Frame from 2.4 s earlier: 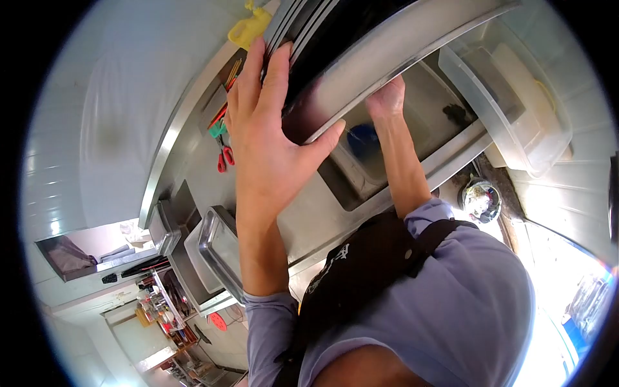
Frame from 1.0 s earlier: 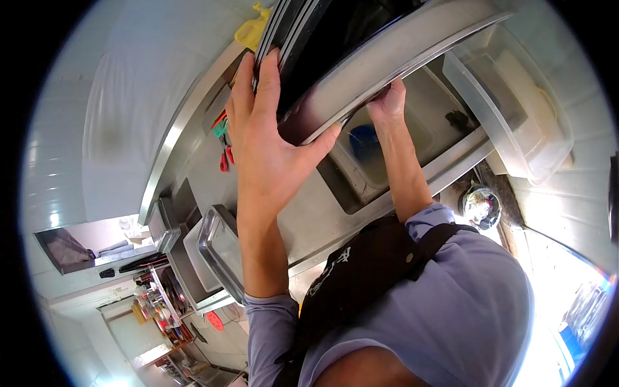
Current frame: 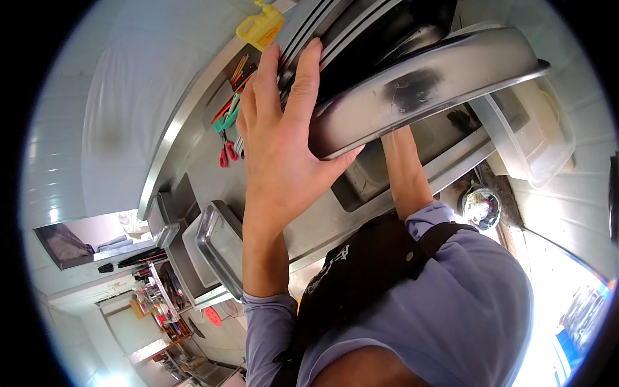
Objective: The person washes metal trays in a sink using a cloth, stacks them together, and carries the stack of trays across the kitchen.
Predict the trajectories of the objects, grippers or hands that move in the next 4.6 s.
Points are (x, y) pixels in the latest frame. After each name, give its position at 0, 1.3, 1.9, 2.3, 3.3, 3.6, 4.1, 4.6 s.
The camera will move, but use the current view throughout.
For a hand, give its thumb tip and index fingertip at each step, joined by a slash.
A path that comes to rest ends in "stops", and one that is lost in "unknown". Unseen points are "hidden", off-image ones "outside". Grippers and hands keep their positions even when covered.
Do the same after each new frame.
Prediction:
stack of assorted metal trays: (397, 68) (371, 67) (239, 169) (186, 264) (201, 287) (207, 278) (207, 268) (205, 253)
left hand: (344, 143)/(323, 48) (331, 155)/(279, 107) (216, 235)/(208, 215) (183, 303)/(176, 290) (194, 301)/(193, 302) (196, 291)/(195, 291) (204, 279)/(202, 280) (209, 270)/(209, 268)
right hand: (407, 64)/(385, 50) (386, 68)/(376, 71) (256, 155)/(255, 138) (167, 258)/(168, 247) (187, 276)/(190, 270) (180, 255)/(182, 245) (229, 228)/(234, 218) (238, 245)/(234, 227)

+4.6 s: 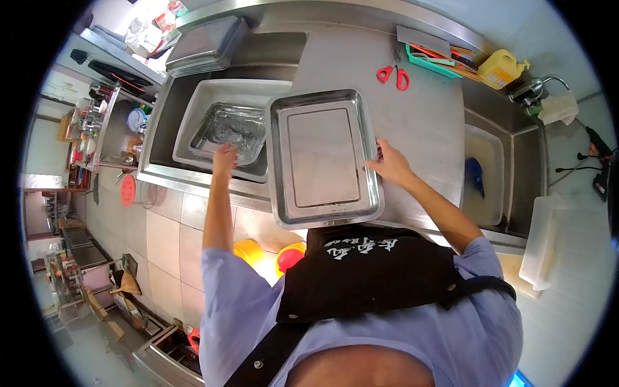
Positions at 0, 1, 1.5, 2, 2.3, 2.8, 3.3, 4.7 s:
stack of steel trays: (324, 158) (331, 161) (425, 122) (548, 152) (560, 176) (557, 200) (553, 202) (557, 182)
left hand: (236, 147)/(233, 144) (291, 185)/(286, 164) (438, 142)/(437, 82) (565, 172)/(586, 163) (564, 200)/(582, 199) (560, 210)/(574, 219) (556, 213)/(576, 206) (558, 198)/(574, 179)
right hand: (367, 165)/(376, 142) (391, 151)/(397, 136) (473, 149)/(476, 135) (536, 164)/(538, 166) (547, 179)/(547, 179) (545, 186)/(544, 183) (543, 191)/(540, 188) (545, 191)/(540, 191)

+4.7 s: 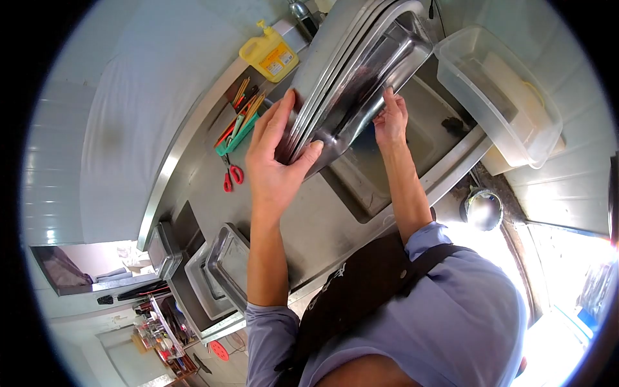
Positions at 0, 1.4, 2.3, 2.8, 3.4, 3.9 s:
stack of steel trays: (353, 82) (370, 91) (340, 130) (277, 198) (290, 219) (296, 223)
stack of deep steel trays: (232, 264) (232, 264) (232, 264) (232, 264) (232, 264) (253, 269)
left hand: (317, 143)/(287, 94) (335, 160)/(310, 104) (309, 210)/(265, 173) (261, 237)/(253, 223) (272, 253)/(266, 248) (238, 306)/(229, 304)
right hand: (389, 89)/(389, 95) (388, 91)/(376, 85) (370, 97)/(356, 94) (289, 152)/(291, 153) (293, 182)/(297, 184) (238, 263)/(238, 244)

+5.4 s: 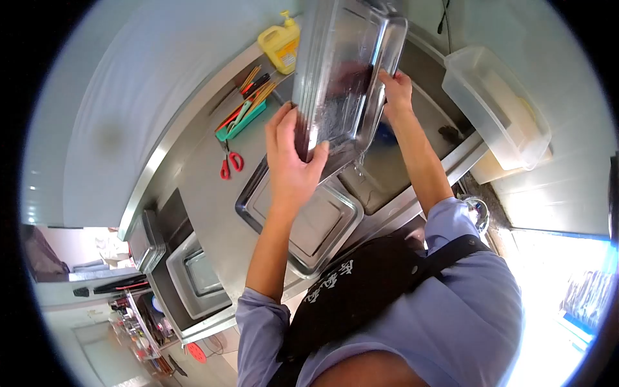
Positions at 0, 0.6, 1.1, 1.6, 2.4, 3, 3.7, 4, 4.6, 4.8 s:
stack of deep steel trays: (346, 82) (383, 74) (365, 78) (361, 81) (352, 91) (336, 95) (315, 93) (307, 97) (310, 102) (311, 101)
left hand: (322, 144)/(298, 109) (384, 136)/(353, 85) (382, 157)/(338, 98) (377, 168)/(340, 109) (392, 175)/(320, 108) (370, 161)/(319, 100) (303, 134)/(284, 99) (281, 124)/(277, 96) (286, 116)/(278, 97) (282, 113)/(275, 95)
right hand: (376, 71)/(386, 72) (413, 57)/(417, 61) (401, 57)/(406, 57) (404, 54)/(404, 56) (387, 51)/(386, 55) (379, 52)/(387, 60) (381, 54)/(384, 61) (375, 58)/(377, 63) (370, 61)/(372, 68) (373, 62)/(373, 70)

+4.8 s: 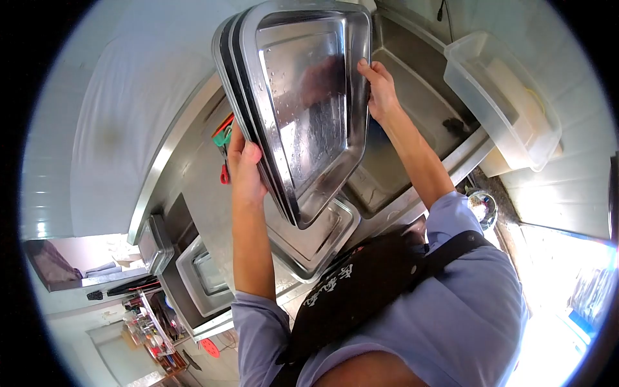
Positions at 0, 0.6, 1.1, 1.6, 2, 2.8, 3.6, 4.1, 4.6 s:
stack of deep steel trays: (298, 106) (295, 114) (295, 118) (314, 106) (323, 104) (281, 142) (281, 220) (286, 216) (292, 214)
cream cloth: outside outside outside outside outside outside outside outside (346, 58)
left hand: (252, 135)/(251, 110) (244, 136)/(248, 115) (247, 132)/(243, 112) (279, 121)/(260, 90) (308, 140)/(268, 100) (244, 218)/(213, 167) (230, 244)/(237, 230) (257, 245)/(252, 238) (262, 238)/(257, 234)
right hand: (359, 61)/(361, 69) (354, 68)/(359, 73) (348, 70)/(350, 76) (358, 70)/(352, 74) (351, 69)/(343, 67) (316, 66)/(319, 68) (266, 164)/(272, 162) (278, 173)/(278, 158) (360, 71)/(363, 69)

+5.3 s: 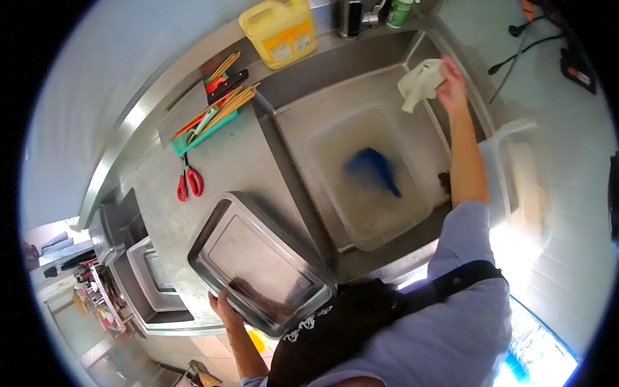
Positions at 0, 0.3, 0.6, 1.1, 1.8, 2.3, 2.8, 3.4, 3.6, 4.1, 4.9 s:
stack of deep steel trays: (261, 264) (260, 267) (260, 270) (260, 272) (259, 267) (258, 270) (255, 274) (249, 287) (229, 297) (193, 290) (183, 294)
cream cloth: (421, 83) (428, 95) (416, 87) (417, 175) outside outside outside stops
left hand: (226, 291)/(218, 283) (222, 292)/(217, 284) (223, 291)/(219, 288) (221, 291)/(214, 286) (222, 289)/(216, 284) (222, 292)/(217, 288) (224, 292)/(215, 285) (225, 299)/(214, 295) (213, 310)/(202, 307) (176, 308)/(166, 304) (169, 310)/(159, 307)
right hand: (444, 66)/(441, 59) (428, 66)/(421, 55) (472, 42)/(450, 15) (396, 112)/(371, 93) outside outside (288, 250)/(281, 218) (277, 269)/(265, 249) (251, 275)/(240, 262) (204, 261)/(194, 243) (192, 271)/(188, 255)

